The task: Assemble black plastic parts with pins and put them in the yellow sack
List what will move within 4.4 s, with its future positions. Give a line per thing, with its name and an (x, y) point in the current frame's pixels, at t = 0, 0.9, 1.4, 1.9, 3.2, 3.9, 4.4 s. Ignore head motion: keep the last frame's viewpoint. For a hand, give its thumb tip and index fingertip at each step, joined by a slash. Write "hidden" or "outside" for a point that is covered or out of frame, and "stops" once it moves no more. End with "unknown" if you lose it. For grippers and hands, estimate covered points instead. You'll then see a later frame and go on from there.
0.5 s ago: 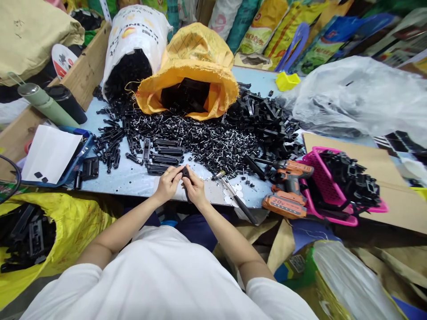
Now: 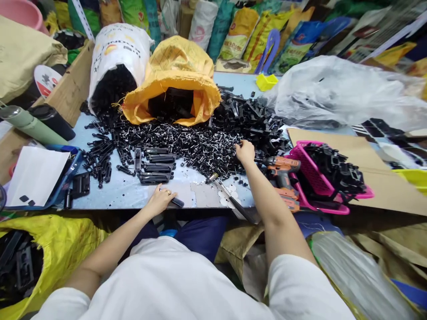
long black plastic housing: (171, 200) (163, 192) (163, 192) (163, 193) (172, 194) stops
black plastic bracket: (240, 144) (222, 161) (190, 200) (189, 200) (190, 198) (193, 199) (193, 199)
small metal pin: hidden hidden hidden hidden (179, 160) (153, 192) (155, 190)
small metal pin: hidden hidden hidden hidden hidden (210, 157) (188, 183)
left hand: (167, 197)/(176, 193) (174, 195)/(176, 190) (174, 194)/(177, 189) (178, 202)/(177, 190) (185, 167)/(187, 167) (157, 185)/(153, 189) (159, 190)/(156, 187)
right hand: (239, 144)/(242, 141) (222, 174)/(222, 171) (191, 204)/(193, 199) (186, 204)/(190, 199) (195, 197)/(196, 192) (210, 159)/(211, 158) (191, 182)/(190, 181)

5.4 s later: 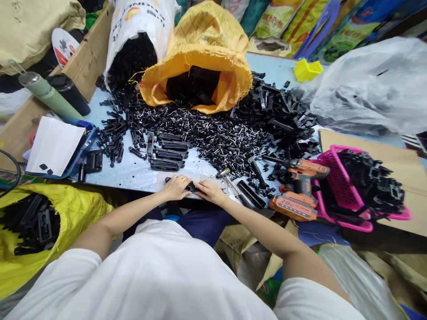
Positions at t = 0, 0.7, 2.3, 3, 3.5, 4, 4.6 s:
orange cordless drill: (301, 186) (301, 186) (290, 185) (289, 184) (302, 177) (241, 148) (175, 117)
long black plastic housing: (183, 184) (189, 236) hidden hidden hidden hidden hidden
black plastic bracket: (199, 190) (204, 247) hidden hidden hidden hidden hidden
left hand: (190, 194)/(191, 182) (169, 224)/(189, 223) (181, 148)/(176, 139) (179, 148)/(174, 139) (180, 155)/(174, 144) (184, 158)/(177, 145) (184, 158)/(177, 144)
right hand: (197, 194)/(194, 184) (195, 212)/(181, 204) (277, 175)/(289, 173) (276, 171)/(281, 172) (277, 163)/(286, 163) unknown

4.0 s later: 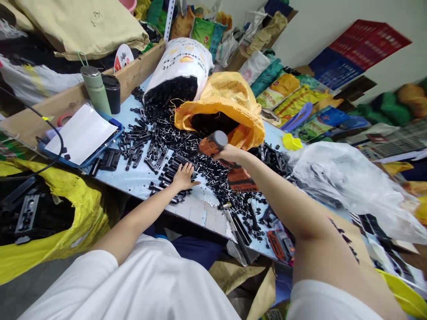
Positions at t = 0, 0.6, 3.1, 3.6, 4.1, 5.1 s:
orange cordless drill: (258, 192) (204, 143) (227, 164) (228, 161) (226, 170) (220, 191)
left hand: (200, 181)/(194, 167) (199, 182)/(194, 166) (189, 170)/(189, 161) (186, 168)/(189, 162) (186, 168)/(189, 162) (177, 203)/(180, 184)

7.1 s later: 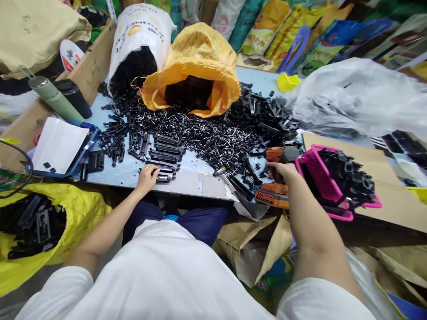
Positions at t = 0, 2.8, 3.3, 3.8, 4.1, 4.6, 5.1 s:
yellow woven sack: (47, 233) (65, 231) (61, 232) (61, 230) (62, 225) stops
thin black plastic lever: hidden hidden hidden hidden hidden (113, 132) (173, 172)
right hand: (264, 162)/(270, 165) (91, 228)/(87, 221) (89, 226)/(91, 223) (97, 212)/(92, 205) (132, 204)/(128, 198) (182, 181)/(181, 180) (176, 103)/(180, 103)

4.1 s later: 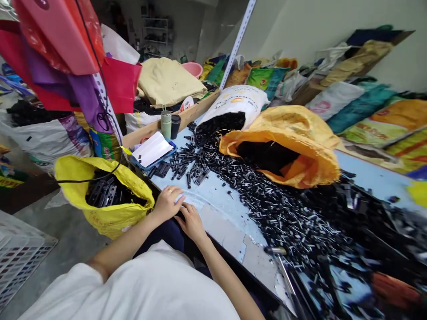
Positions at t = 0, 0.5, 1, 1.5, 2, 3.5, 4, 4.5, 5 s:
thin black plastic lever: hidden (189, 155) (221, 213) (215, 211) (227, 215) hidden hidden hidden hidden
long black plastic housing: hidden hidden (258, 156) (240, 230) (235, 220) (232, 227) (232, 229) (236, 228) (225, 225)
black plastic bracket: hidden hidden hidden hidden hidden hidden hidden (376, 256) (283, 242)
left hand: (180, 194)/(182, 191) (196, 156)/(195, 155) (219, 216)/(221, 215) (216, 219)/(220, 208) (226, 219)/(231, 212) (225, 225)/(233, 225) (225, 226)/(233, 227) (246, 224)/(252, 212) (237, 238)/(243, 230)
right hand: (177, 217)/(176, 210) (229, 228)/(227, 227) (252, 157)/(256, 158) (247, 245)/(248, 235) (230, 224)/(234, 214) (338, 215)/(358, 222) (338, 220)/(369, 225) (353, 251)/(348, 247) (256, 242)/(254, 232)

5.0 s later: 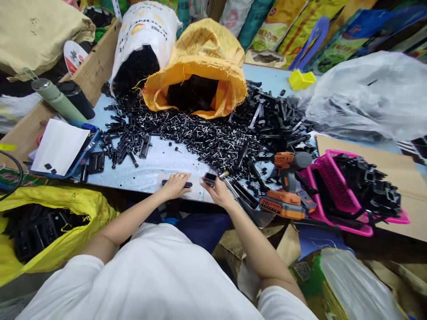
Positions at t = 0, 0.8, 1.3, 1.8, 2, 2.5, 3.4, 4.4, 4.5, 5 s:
long black plastic housing: (177, 184) (176, 185) (180, 181) (180, 181) (180, 181) (180, 182) (183, 183) (190, 211) (190, 220) (179, 162)
black plastic bracket: (209, 180) (199, 191) (199, 187) (194, 189) (194, 189) (194, 189) (198, 188) (201, 214) (203, 225) (186, 163)
small metal pin: hidden hidden (160, 140) (163, 166) (164, 175) (165, 176) hidden hidden hidden hidden
small metal pin: hidden hidden hidden (176, 150) (186, 162) (194, 181) hidden hidden hidden hidden
left hand: (190, 188)/(193, 179) (189, 195)/(187, 183) (167, 152)/(166, 149) (165, 165)/(166, 165) (166, 176)/(167, 175) (165, 176)/(167, 175) (182, 190)/(183, 179) (182, 191)/(182, 199) (177, 203)/(187, 214) (188, 167)/(182, 156)
right hand: (199, 185)/(198, 177) (199, 194)/(200, 191) (200, 189)/(203, 185) (176, 151)/(174, 151) (185, 162)/(186, 162) (194, 180)/(196, 182) (199, 191)/(196, 180) (210, 209)/(210, 205) (214, 221)/(203, 217) (195, 114)/(196, 111)

